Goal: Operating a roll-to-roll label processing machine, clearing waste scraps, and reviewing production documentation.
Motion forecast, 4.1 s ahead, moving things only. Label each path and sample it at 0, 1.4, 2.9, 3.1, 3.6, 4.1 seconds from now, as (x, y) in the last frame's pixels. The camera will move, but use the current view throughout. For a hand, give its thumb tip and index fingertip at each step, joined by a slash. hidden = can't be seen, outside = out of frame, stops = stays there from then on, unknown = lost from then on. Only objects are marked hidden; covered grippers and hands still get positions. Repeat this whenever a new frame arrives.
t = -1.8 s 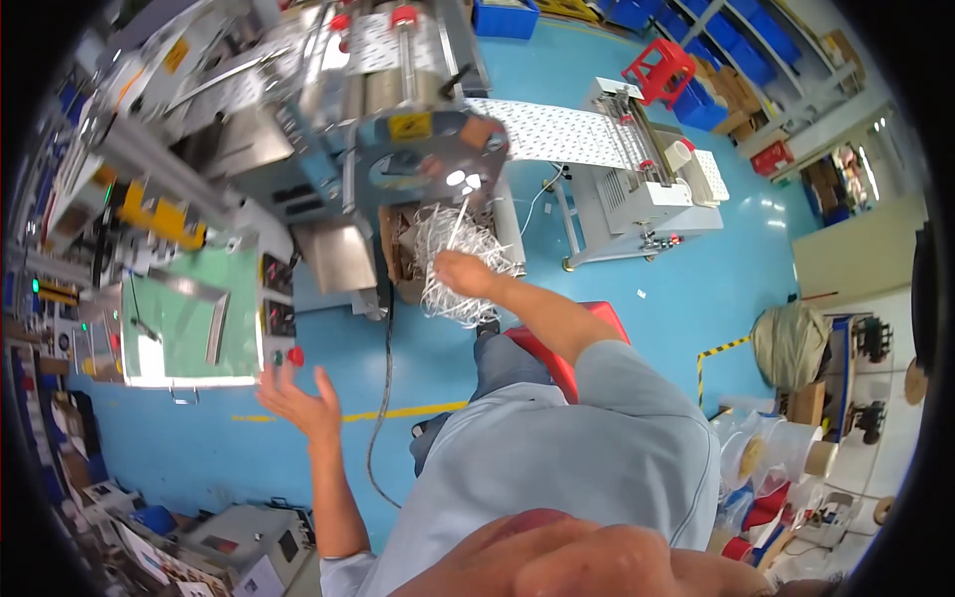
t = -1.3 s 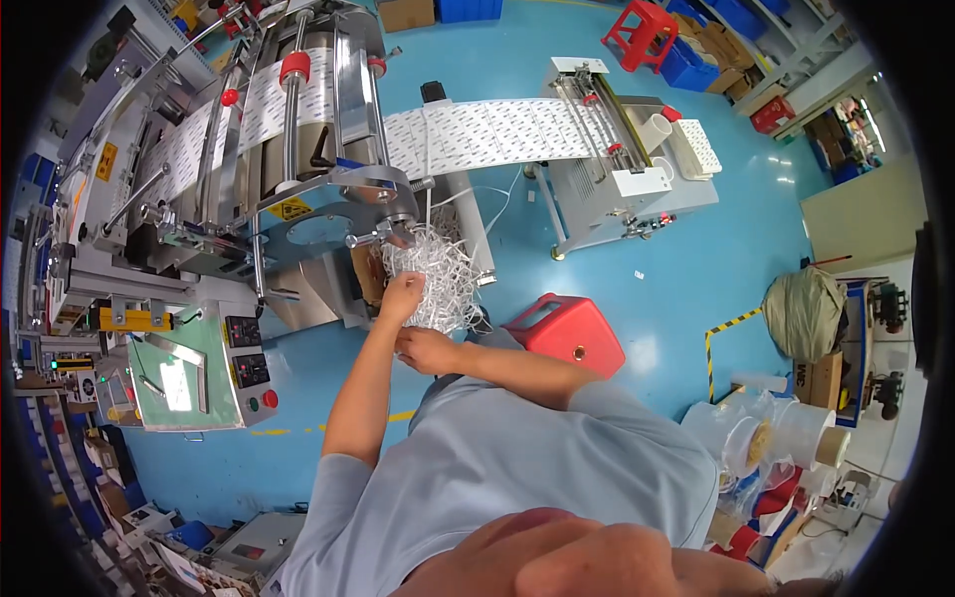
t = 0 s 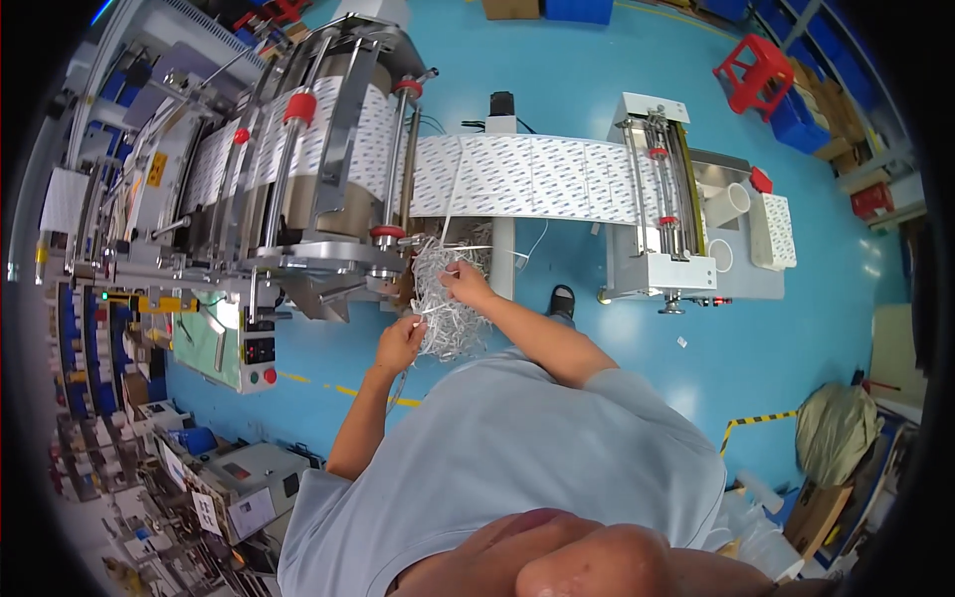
tangle of white waste strips: (449, 298) (439, 342) (407, 375) (406, 344) (443, 339) (446, 327)
left hand: (423, 326)/(420, 322) (453, 285)/(455, 286) (434, 353)/(435, 351) (428, 331)/(428, 331) (426, 322)/(426, 326) (418, 320)/(419, 324)
right hand: (440, 277)/(447, 271) (479, 329)/(474, 318) (416, 435)/(403, 439) (407, 431)/(398, 433) (469, 360)/(464, 358) (588, 351)/(521, 308)

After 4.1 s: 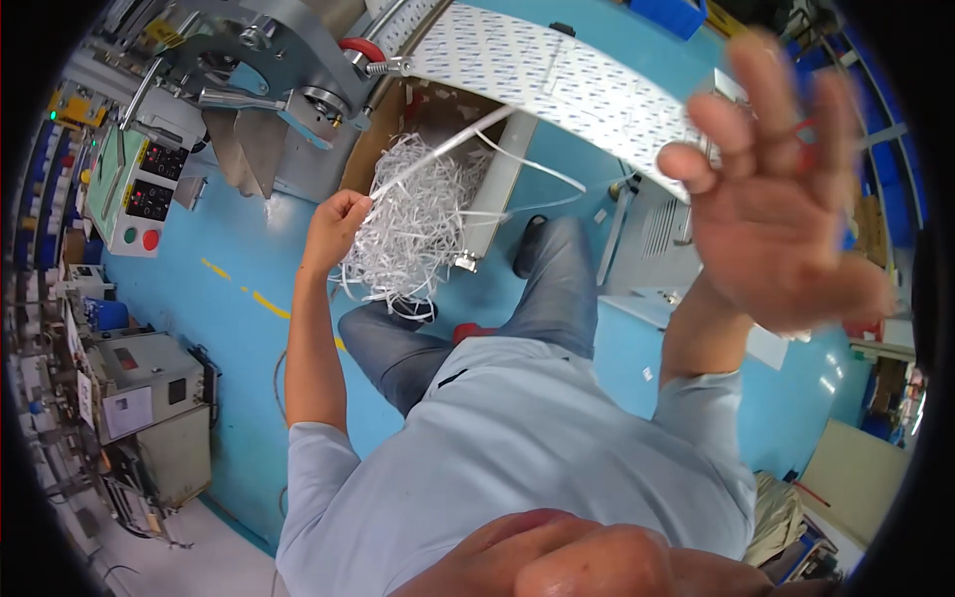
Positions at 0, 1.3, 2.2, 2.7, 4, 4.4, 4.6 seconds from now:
tangle of white waste strips: (407, 224) (406, 220) (397, 228) (361, 280) (329, 297) (322, 308) (327, 263)
left hand: (367, 195)/(367, 204) (307, 245)/(309, 253) (245, 281)/(255, 282) (451, 192)/(437, 191) (304, 259)/(310, 259) (300, 259)/(308, 257) (300, 235)/(305, 238)
right hand: (873, 313)/(812, 78) (563, 210)/(558, 202) (398, 149)/(383, 152) (400, 197)/(389, 191) (363, 252)/(364, 229) (474, 273)/(481, 258) (498, 237)/(504, 222)

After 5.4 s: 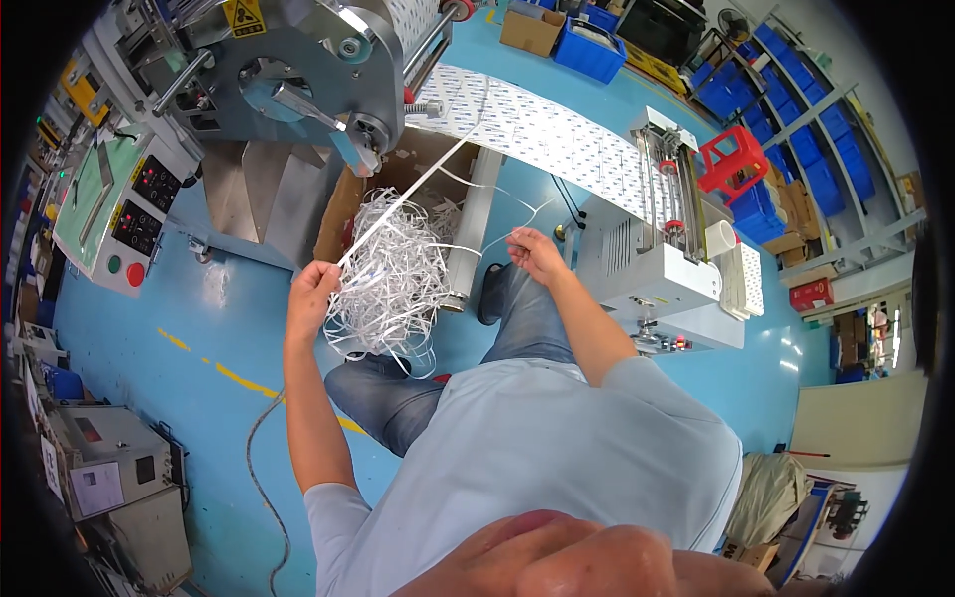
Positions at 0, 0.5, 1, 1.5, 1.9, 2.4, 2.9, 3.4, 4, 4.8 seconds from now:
tangle of white waste strips: (391, 278) (394, 274) (372, 318) (357, 319) (343, 303) (340, 323) (344, 325) (331, 307) (294, 283) (284, 278)
left hand: (334, 269)/(337, 277) (288, 317)/(294, 321) (285, 349)/(296, 347) (375, 252)/(371, 250) (435, 224)/(431, 228) (402, 234)/(402, 242) (379, 275)/(376, 281) (109, 297)/(71, 313) (87, 284)/(67, 273) (89, 276)/(71, 265)
right hand: (517, 234)/(514, 231) (494, 205)/(488, 191) (443, 212)/(430, 206) (449, 222)/(440, 224) (439, 225)/(428, 227) (434, 285)/(430, 266) (439, 240)/(425, 230) (394, 223)/(384, 233) (332, 214)/(324, 229) (311, 240)/(307, 257)

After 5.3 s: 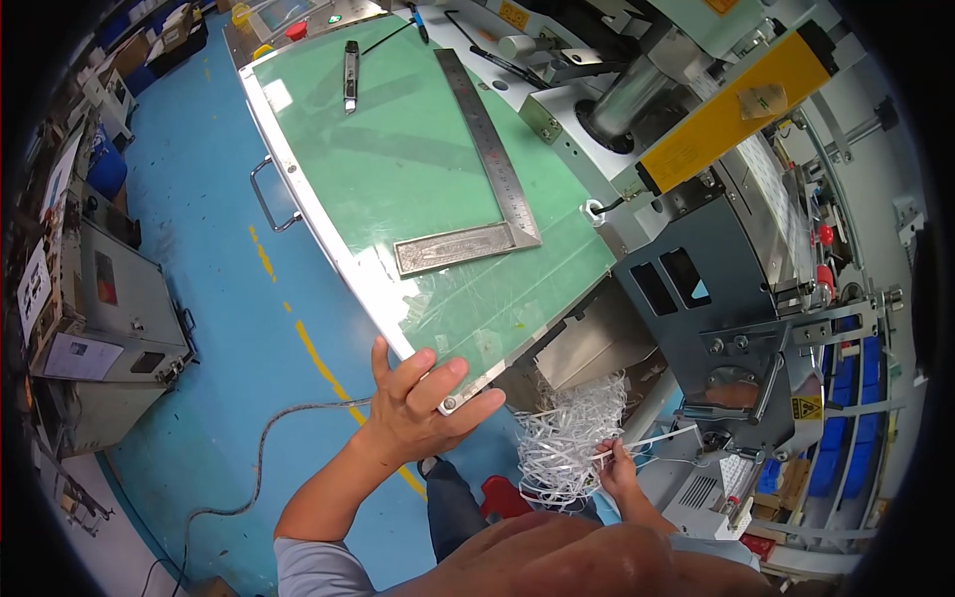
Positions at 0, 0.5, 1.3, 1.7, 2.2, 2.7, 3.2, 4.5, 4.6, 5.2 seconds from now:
tangle of white waste strips: (569, 440) (566, 444) (563, 444) (565, 443) (570, 447) (582, 435) (602, 448) (573, 437) stops
left hand: (478, 398)/(498, 400) (478, 406)/(492, 407) (485, 402)/(491, 397) (486, 401)/(497, 397) (503, 400)/(513, 401) (610, 464)/(654, 438) (670, 501)/(653, 493) unknown
right hand: (620, 440)/(607, 444) (615, 442)/(601, 445) (590, 441)/(575, 447) (591, 439)/(576, 443) (603, 445)/(594, 444) (622, 474)/(637, 466) (656, 521)/(693, 504) unknown

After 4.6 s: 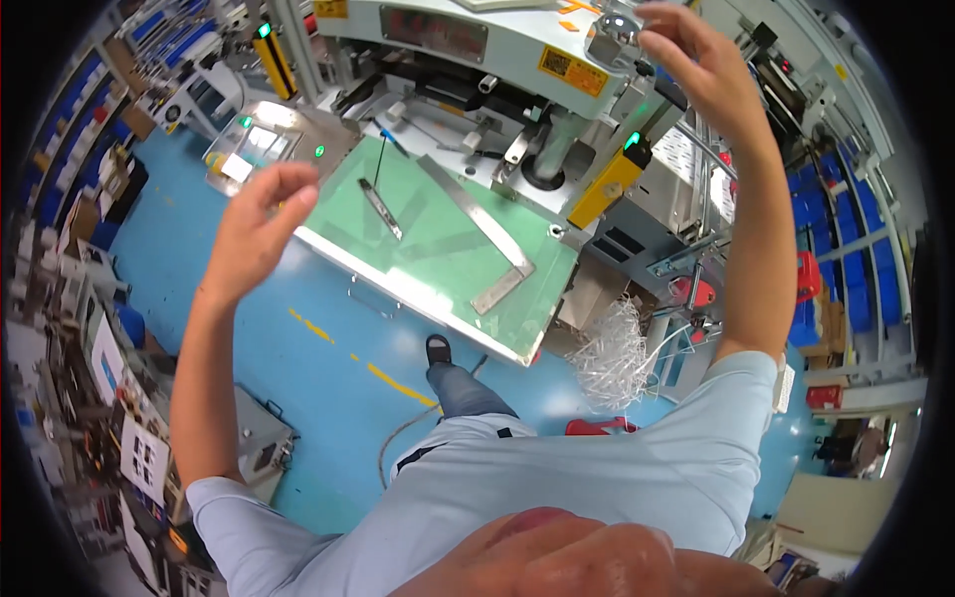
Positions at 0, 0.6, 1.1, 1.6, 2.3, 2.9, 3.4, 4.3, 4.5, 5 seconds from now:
left hand: (310, 193)/(313, 179) outside outside outside (353, 232)/(375, 222) (487, 311)/(508, 301) (513, 327)/(532, 307) stops
right hand: (647, 40)/(640, 24) outside outside outside (440, 324)/(443, 321) (505, 427)/(505, 420) (599, 499)/(596, 494) (639, 525)/(638, 518) (645, 531)/(644, 524) (631, 538)/(631, 531)

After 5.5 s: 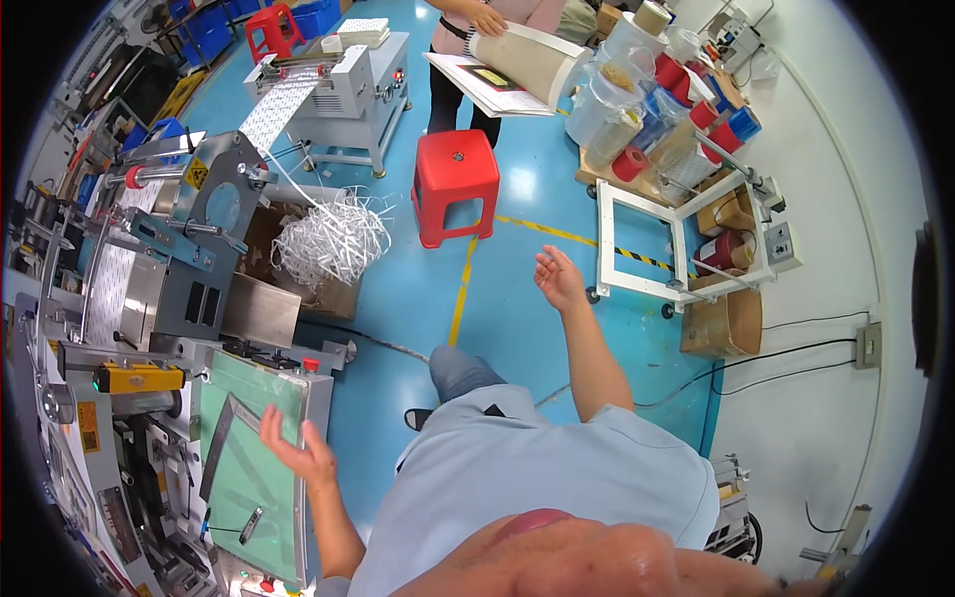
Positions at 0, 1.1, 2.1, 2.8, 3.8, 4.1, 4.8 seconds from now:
cream sample folder: (507, 72) (507, 72) (509, 68) (527, 81) (511, 145) (519, 147) (538, 145)
white folder with production form: hidden hidden (501, 44) outside (542, 47) (544, 51) (557, 54)
left hand: (306, 420)/(280, 408) (497, 57)/(483, 67) (523, 45)/(513, 48) (513, 27)/(513, 30) (478, 38)/(495, 40) (473, 45)/(489, 45) (506, 62)/(497, 60)
right hand: (554, 247)/(546, 247) (571, 80)/(565, 85) (557, 62)/(547, 68) (571, 76)/(563, 74) (572, 75)/(558, 77) (574, 73)/(562, 73) (578, 67)/(562, 69)

